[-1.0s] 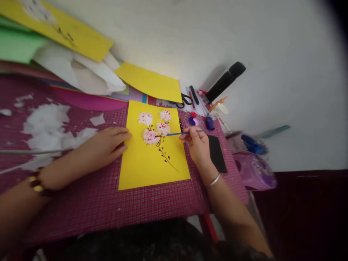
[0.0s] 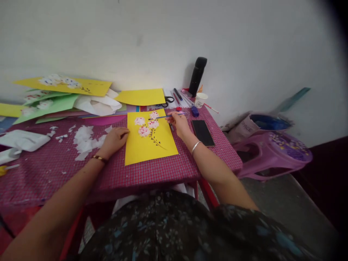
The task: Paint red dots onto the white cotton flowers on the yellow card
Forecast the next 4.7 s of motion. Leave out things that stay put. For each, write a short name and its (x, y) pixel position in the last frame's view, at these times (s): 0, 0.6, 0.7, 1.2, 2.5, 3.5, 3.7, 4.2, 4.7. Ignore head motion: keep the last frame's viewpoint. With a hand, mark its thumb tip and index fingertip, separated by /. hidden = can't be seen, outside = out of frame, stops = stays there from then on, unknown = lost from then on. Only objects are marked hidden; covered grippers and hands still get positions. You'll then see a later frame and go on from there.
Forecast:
yellow card with four cotton flowers: (149, 135) (147, 133) (147, 135) (144, 124) (146, 155) (145, 156) (146, 156) (146, 156) (145, 153)
thin blue paintbrush: (167, 116) (163, 116) (161, 115) (158, 104) (158, 124) (151, 127) (150, 128) (152, 125) (157, 122)
left hand: (128, 134)/(130, 134) (127, 133)/(128, 133) (127, 133)/(128, 134) (123, 127)/(120, 117) (133, 149)/(137, 141) (133, 148)/(136, 140) (133, 149)/(137, 141) (133, 148)/(136, 141) (132, 145)/(136, 137)
right hand: (172, 113)/(169, 114) (171, 113)/(169, 114) (170, 112)/(166, 113) (172, 102)/(168, 104) (157, 116)/(158, 120) (151, 119)/(152, 124) (152, 120)/(152, 124) (154, 117)/(154, 122) (158, 113)/(158, 120)

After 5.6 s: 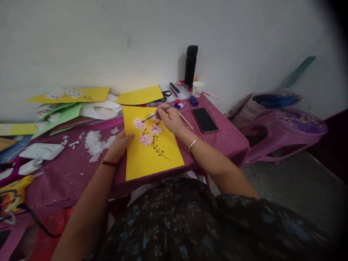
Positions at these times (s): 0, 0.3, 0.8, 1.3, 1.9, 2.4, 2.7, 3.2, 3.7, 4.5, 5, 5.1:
yellow card with four cotton flowers: (150, 141) (149, 141) (149, 141) (149, 142) (149, 141) (146, 139) (146, 139) (146, 139) (146, 140) (145, 140) (143, 136) (141, 132)
thin blue paintbrush: (157, 114) (155, 115) (157, 114) (158, 112) (161, 112) (168, 105) (168, 105) (165, 109) (170, 107) (170, 107) (176, 96) (183, 96)
left hand: (138, 136)/(137, 132) (138, 136)/(137, 132) (137, 135)/(136, 133) (137, 136)/(136, 133) (137, 135)/(136, 133) (134, 132)/(133, 131) (133, 131)/(132, 129) (134, 135)/(131, 132) (134, 135)/(132, 130) (132, 134)/(131, 129) (128, 131)/(128, 127) (125, 129)/(124, 125)
right hand: (157, 109)/(155, 115) (156, 107)/(155, 114) (157, 105)/(156, 113) (159, 102)/(159, 111) (158, 104)/(159, 111) (171, 96)/(170, 103) (170, 98)/(168, 103) (166, 103)/(165, 107) (172, 99)/(172, 104) (169, 99)/(168, 105) (185, 89)/(177, 93) (190, 88)/(181, 91)

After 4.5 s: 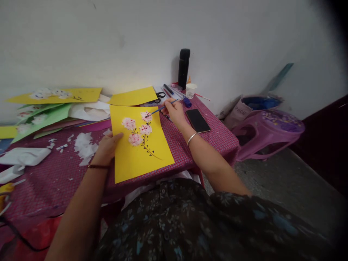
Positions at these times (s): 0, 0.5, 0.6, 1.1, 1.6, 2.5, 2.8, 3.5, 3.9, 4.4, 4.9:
yellow card with four cotton flowers: (139, 141) (137, 138) (134, 134) (136, 134) (133, 117) (118, 109) (112, 109) (109, 107) (104, 104) (100, 106) (107, 108)
thin blue paintbrush: (163, 108) (169, 98) (176, 98) (165, 114) (168, 101) (169, 102) (155, 93) (142, 111) (134, 110) (140, 103) (138, 107)
left hand: (125, 136)/(124, 131) (121, 133)/(120, 129) (117, 131)/(117, 127) (114, 130)/(115, 127) (125, 134)/(125, 130) (115, 129)/(117, 125) (111, 129)/(112, 126) (107, 129)/(107, 126) (106, 128)/(106, 127) (103, 128)/(102, 127) (107, 128)/(106, 126)
right hand: (163, 101)/(162, 106) (178, 91)/(171, 95) (182, 90)/(174, 93) (153, 110)/(153, 113) (162, 101)/(161, 105) (172, 100)/(167, 103) (161, 93)/(154, 95) (140, 112)/(135, 111) (137, 116)/(130, 115) (146, 105)/(140, 106) (142, 108)/(137, 109)

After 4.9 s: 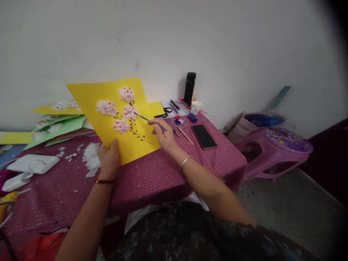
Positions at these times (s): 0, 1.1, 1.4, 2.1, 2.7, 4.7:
yellow card with four cotton flowers: (120, 120) (122, 121) (122, 122) (126, 122) (132, 124) hidden
thin blue paintbrush: (151, 122) (155, 122) (158, 119) (160, 120) (159, 121) (165, 115)
right hand: (155, 123)/(149, 124) (156, 122)/(150, 124) (160, 118)/(154, 122) (162, 115)/(157, 120) (162, 113)/(158, 120) (172, 108)/(166, 115)

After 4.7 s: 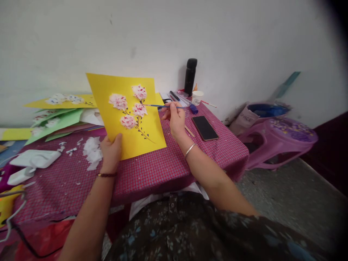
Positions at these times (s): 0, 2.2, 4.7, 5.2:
thin blue paintbrush: (164, 107) (161, 110) (163, 110) (158, 112)
right hand: (171, 98)/(165, 106) (163, 103)/(158, 109) (165, 102)/(160, 108) (159, 106)/(155, 112)

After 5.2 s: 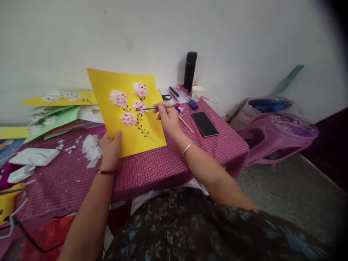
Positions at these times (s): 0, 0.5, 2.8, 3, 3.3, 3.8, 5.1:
thin blue paintbrush: (157, 108) (159, 107) (165, 104) (161, 107) (166, 104) (164, 105) (151, 102)
right hand: (157, 102)/(153, 108) (161, 100)/(154, 106) (174, 90)/(167, 101) (166, 94)/(162, 105) (174, 90)/(168, 101) (168, 95)/(162, 104) (158, 100)/(151, 102)

